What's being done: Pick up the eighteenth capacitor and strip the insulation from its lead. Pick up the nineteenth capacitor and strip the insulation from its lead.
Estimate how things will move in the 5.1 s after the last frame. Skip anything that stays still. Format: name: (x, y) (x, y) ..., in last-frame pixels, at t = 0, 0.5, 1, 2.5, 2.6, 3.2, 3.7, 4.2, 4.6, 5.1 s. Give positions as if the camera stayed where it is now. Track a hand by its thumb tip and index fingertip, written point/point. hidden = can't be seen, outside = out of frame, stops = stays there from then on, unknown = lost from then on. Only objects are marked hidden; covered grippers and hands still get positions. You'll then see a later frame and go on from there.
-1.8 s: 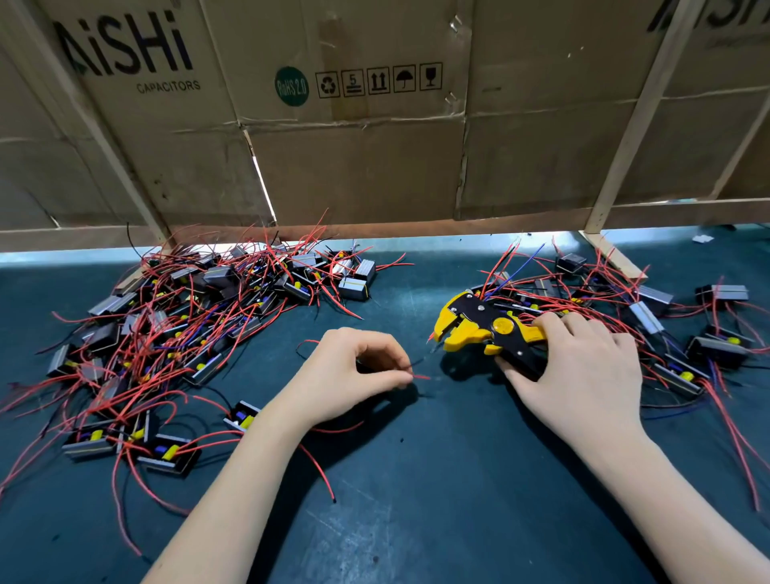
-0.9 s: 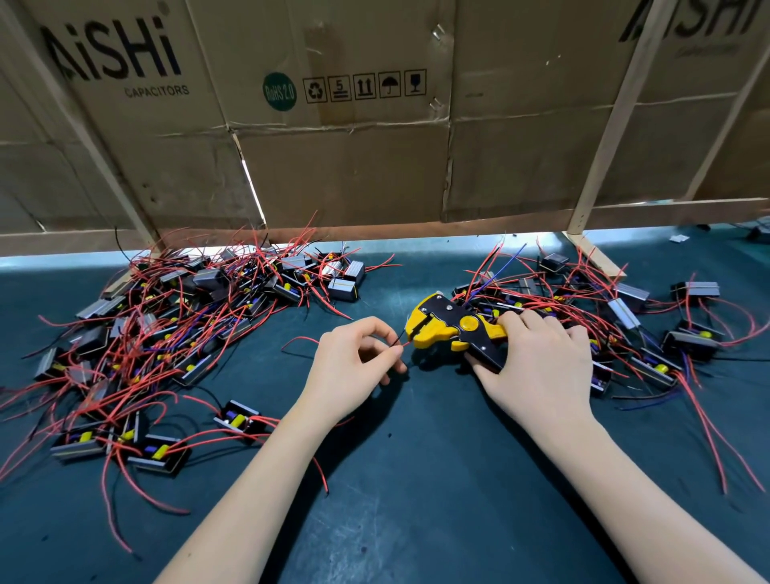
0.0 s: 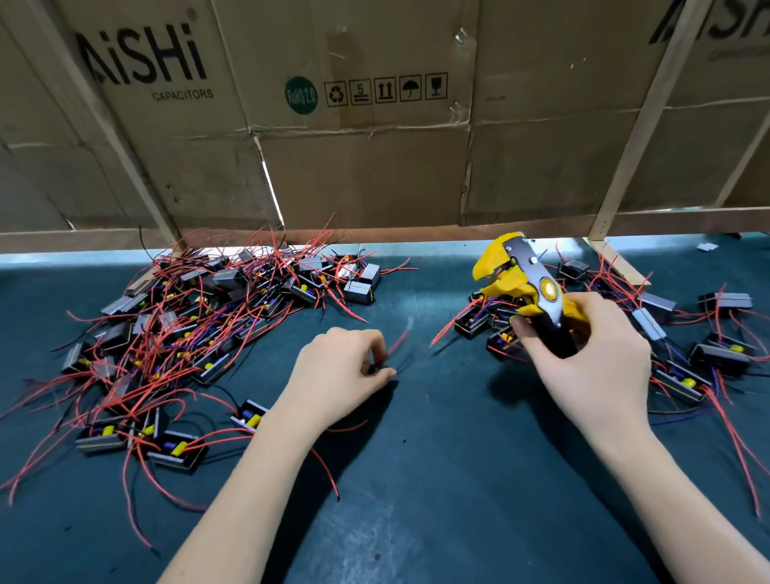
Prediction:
yellow and black wire stripper: (541, 293) (542, 296) (492, 326) (510, 314) (509, 313) (507, 320) (515, 323) (520, 323) (504, 327) (504, 330)
black capacitor with red leads: (368, 365) (466, 321) hidden hidden hidden hidden hidden hidden hidden hidden
black capacitor with red leads: hidden hidden hidden (395, 373) (391, 371) (389, 391) (387, 401) (396, 399) (393, 406) (392, 406)
left hand: (396, 369)/(378, 360) (344, 310)/(351, 295) (234, 348)/(241, 343) (356, 381)/(357, 376) (366, 367)/(364, 336) (411, 352)/(408, 364) (431, 368)/(425, 370) (432, 352)/(441, 365) (427, 352)/(426, 380) (429, 354)/(428, 381)
right hand: (518, 318)/(550, 311) (518, 324)/(545, 310) (478, 360)/(491, 332) (492, 344)/(504, 324) (491, 344)/(503, 324) (493, 351)/(520, 334) (505, 351)/(540, 334) (516, 352)/(553, 334) (507, 356)/(543, 335) (504, 357)/(540, 348)

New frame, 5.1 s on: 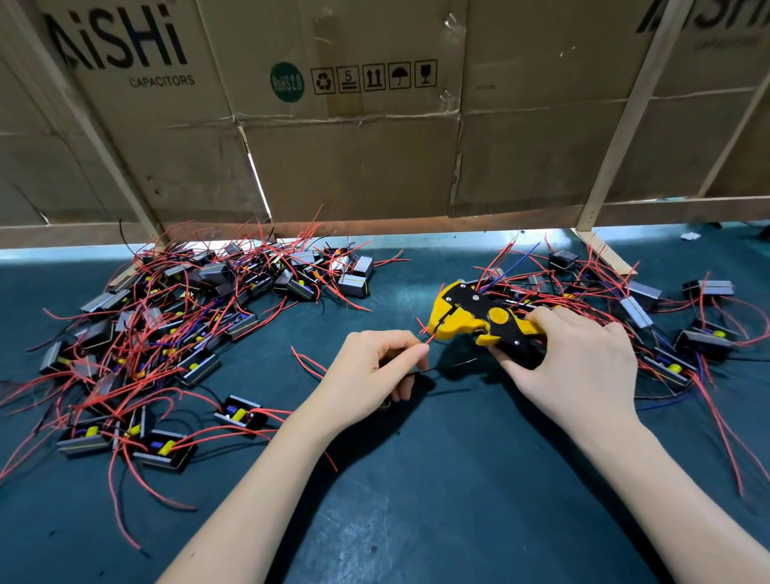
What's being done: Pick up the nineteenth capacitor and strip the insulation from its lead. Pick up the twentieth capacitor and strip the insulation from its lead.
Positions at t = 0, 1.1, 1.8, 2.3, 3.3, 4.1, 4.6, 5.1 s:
yellow and black wire stripper: (496, 320) (497, 321) (498, 320) (496, 318) (525, 297) (546, 287) stops
black capacitor with red leads: (386, 399) (376, 398) (375, 397) (375, 398) hidden (465, 346) stops
left hand: (422, 346)/(422, 373) (416, 350)/(410, 363) (413, 346)/(409, 362) (413, 348)/(409, 362) (440, 360)/(454, 327) (259, 333)/(250, 314) (244, 332)/(240, 313) (266, 287)/(245, 261)
right hand: (496, 347)/(532, 337) (502, 348)/(540, 328) (499, 347)/(535, 330) (494, 347)/(533, 352) (510, 325)/(544, 310) (524, 312)/(555, 298) stops

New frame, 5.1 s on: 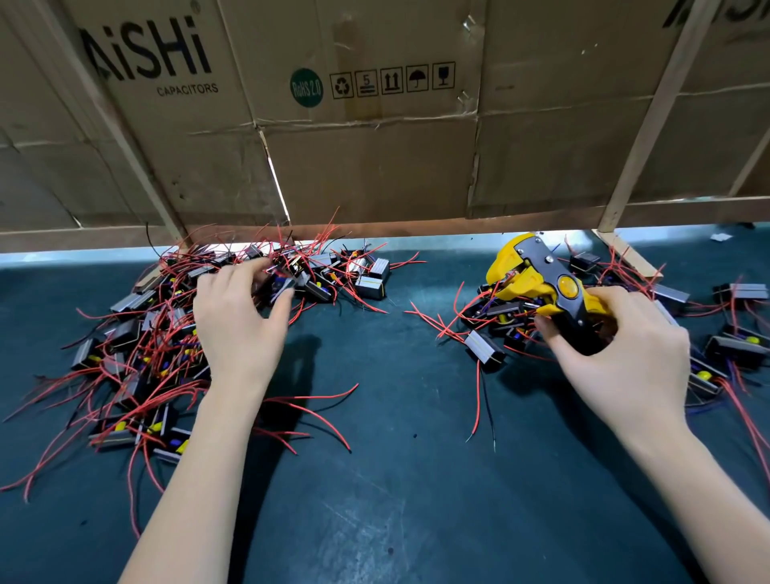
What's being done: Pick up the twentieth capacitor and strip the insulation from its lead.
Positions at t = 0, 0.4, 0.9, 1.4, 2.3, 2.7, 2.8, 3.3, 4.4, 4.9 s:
yellow and black wire stripper: (562, 291) (555, 295) (535, 311) (534, 311) (532, 313) (501, 325) (500, 325) (504, 326) (503, 325) (526, 322)
black capacitor with red and blue leads: (277, 290) (414, 377) (406, 379) (414, 402) (401, 425) (400, 425) (400, 427) (400, 427) (403, 434) (407, 439)
left hand: (285, 289)/(264, 263) (435, 381)/(421, 344) (413, 343)/(420, 352) (432, 343)/(432, 358) (449, 355)/(447, 365) (440, 350)/(437, 369) (437, 350)/(434, 371) (442, 352)/(443, 371) (439, 363)/(437, 391) (440, 392)/(427, 379)
right hand: (543, 317)/(575, 305) (538, 319)/(575, 306) (533, 336)/(572, 316) (532, 341)/(572, 318) (535, 345)/(577, 319) (513, 354)/(547, 328) (513, 355)/(547, 327) (516, 355)/(550, 336) (517, 357)/(554, 348) (538, 348)/(575, 326)

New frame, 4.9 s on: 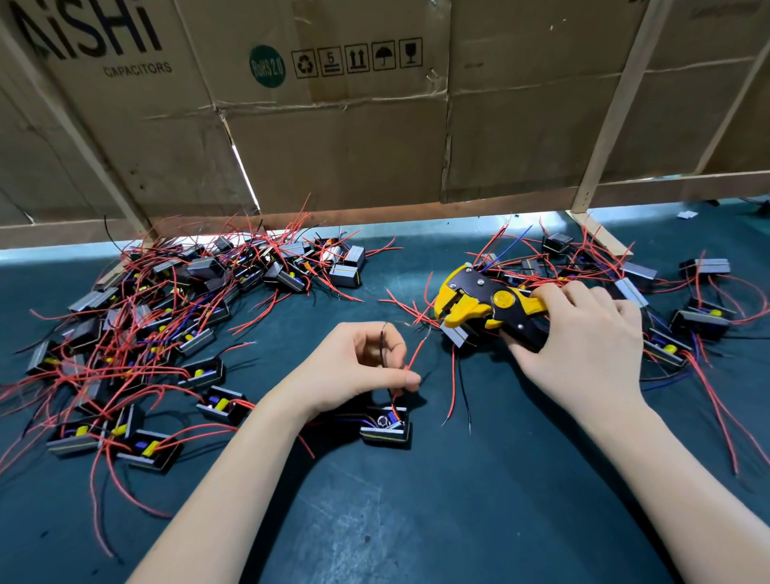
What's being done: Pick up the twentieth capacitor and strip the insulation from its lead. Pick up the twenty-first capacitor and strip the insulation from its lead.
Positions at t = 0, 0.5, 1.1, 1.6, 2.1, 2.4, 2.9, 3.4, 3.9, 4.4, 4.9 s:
yellow and black wire stripper: (500, 305) (480, 313) (477, 314) (510, 287) (520, 280) (516, 282) (486, 300) (478, 307) (447, 337) (518, 286) (519, 288)
black capacitor with red and blue leads: (385, 426) (375, 413) (373, 411) (495, 366) (463, 371) (463, 371) (463, 371) (463, 371) (422, 416) (478, 298) (481, 354)
black capacitor with red leads: (201, 373) (201, 373) (201, 373) (201, 373) (266, 372) (303, 372) (375, 370) (352, 443) (344, 474) (358, 433) (411, 405)
left hand: (415, 378)/(402, 366) (419, 352)/(417, 366) (416, 351)/(415, 366) (439, 344)/(430, 290) (243, 360)/(234, 347) (292, 329)/(293, 318) (391, 349)/(390, 347) (387, 429)/(393, 424) (379, 452)/(392, 450) (408, 398)/(415, 400) (422, 379)/(476, 351)
right hand: (513, 329)/(548, 306) (488, 344)/(519, 315) (487, 341)/(525, 332) (509, 311)/(543, 288) (513, 303)/(548, 275) (509, 305)/(543, 278) (495, 329)/(518, 294) (482, 335)/(512, 311) (432, 366)/(438, 389) (483, 312)/(503, 320) (485, 323)/(510, 323)

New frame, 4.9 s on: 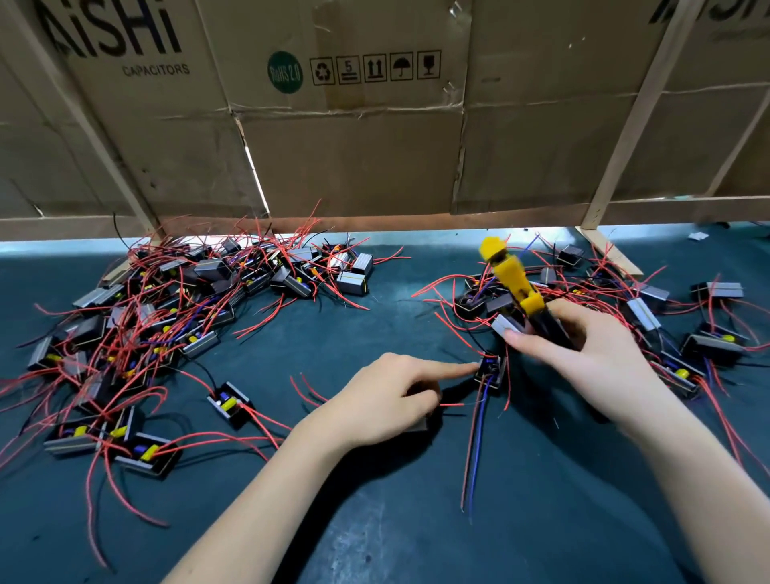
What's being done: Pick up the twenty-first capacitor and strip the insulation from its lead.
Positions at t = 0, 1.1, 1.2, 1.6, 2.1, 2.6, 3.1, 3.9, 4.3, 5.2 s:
yellow and black wire stripper: (532, 306) (524, 299) (509, 314) (484, 339) (482, 342) (480, 343) (502, 333) (488, 338) stops
black capacitor with red leads: (417, 421) (381, 401) (382, 403) (393, 399) (389, 403) (390, 403) (381, 399) (392, 395) (390, 397) (385, 401)
left hand: (427, 393)/(483, 367) (397, 361)/(391, 356) (398, 364)/(390, 360) (406, 374)/(409, 367) (403, 375)/(398, 362) (406, 378)/(398, 368) (405, 371)/(401, 373) (411, 363)/(408, 366) stops
right hand: (495, 340)/(520, 341) (513, 341)/(535, 328) (511, 355)/(531, 329) (502, 376)/(521, 343) (490, 375)/(522, 361) (485, 377)/(522, 375) (502, 363)/(538, 347) (486, 366)/(527, 355) (483, 363)/(525, 358) (478, 360)/(516, 352)

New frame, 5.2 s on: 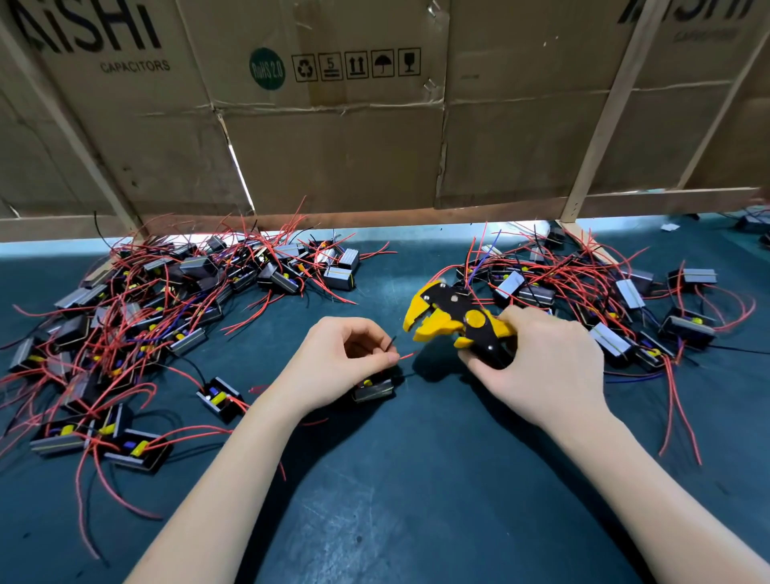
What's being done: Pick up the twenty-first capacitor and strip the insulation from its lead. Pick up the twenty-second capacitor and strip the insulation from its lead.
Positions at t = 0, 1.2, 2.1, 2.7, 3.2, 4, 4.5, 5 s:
yellow and black wire stripper: (472, 324) (501, 309) (478, 313) (472, 320) (464, 323) (464, 331) (481, 316) (461, 321)
black capacitor with red leads: (220, 399) hidden hidden (370, 380) (373, 382) stops
left hand: (401, 358)/(391, 355) (239, 307)/(245, 306) (360, 346)/(347, 331) (398, 357)/(392, 359) (402, 355)/(395, 361) (404, 359)/(398, 362) (403, 353)/(404, 362) (408, 353)/(416, 372)
right hand: (463, 348)/(499, 340) (485, 339)/(459, 331) (451, 346)/(473, 364) (471, 356)/(518, 341) (471, 361)/(514, 337) (461, 356)/(502, 347) (476, 344)/(524, 327) (461, 346)/(505, 329)

